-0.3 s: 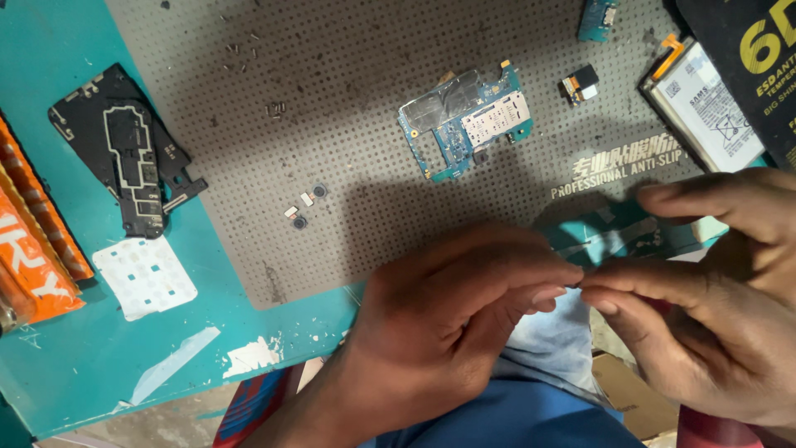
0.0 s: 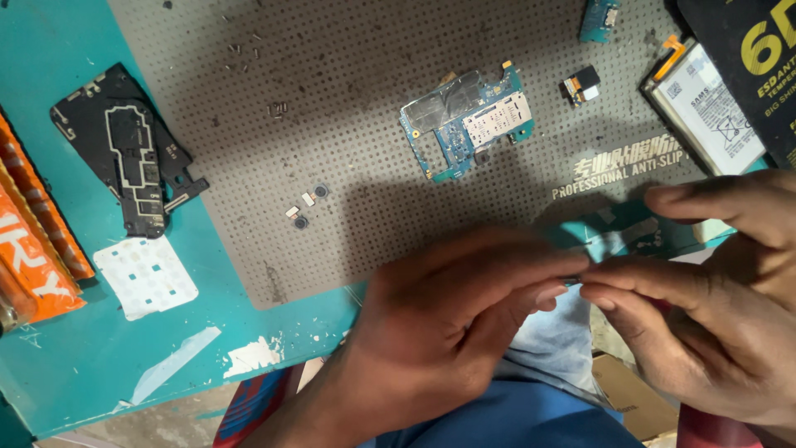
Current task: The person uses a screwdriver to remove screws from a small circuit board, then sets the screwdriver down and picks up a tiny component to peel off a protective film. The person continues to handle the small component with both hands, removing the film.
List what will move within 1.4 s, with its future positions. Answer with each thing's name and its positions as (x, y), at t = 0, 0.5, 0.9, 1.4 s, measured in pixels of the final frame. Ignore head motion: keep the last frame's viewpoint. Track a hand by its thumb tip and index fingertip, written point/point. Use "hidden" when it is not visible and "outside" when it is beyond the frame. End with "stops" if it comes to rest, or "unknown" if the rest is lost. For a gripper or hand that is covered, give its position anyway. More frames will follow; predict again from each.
tiny dark phone component: (573, 281) (586, 293) (580, 291) (578, 287)
left hand: (562, 293)/(569, 259) (545, 298)/(577, 276) (552, 301)/(575, 269) (548, 302)/(580, 264)
right hand: (598, 295)/(615, 261) (603, 288)/(621, 259) (588, 295)/(596, 260) (589, 299)/(587, 264)

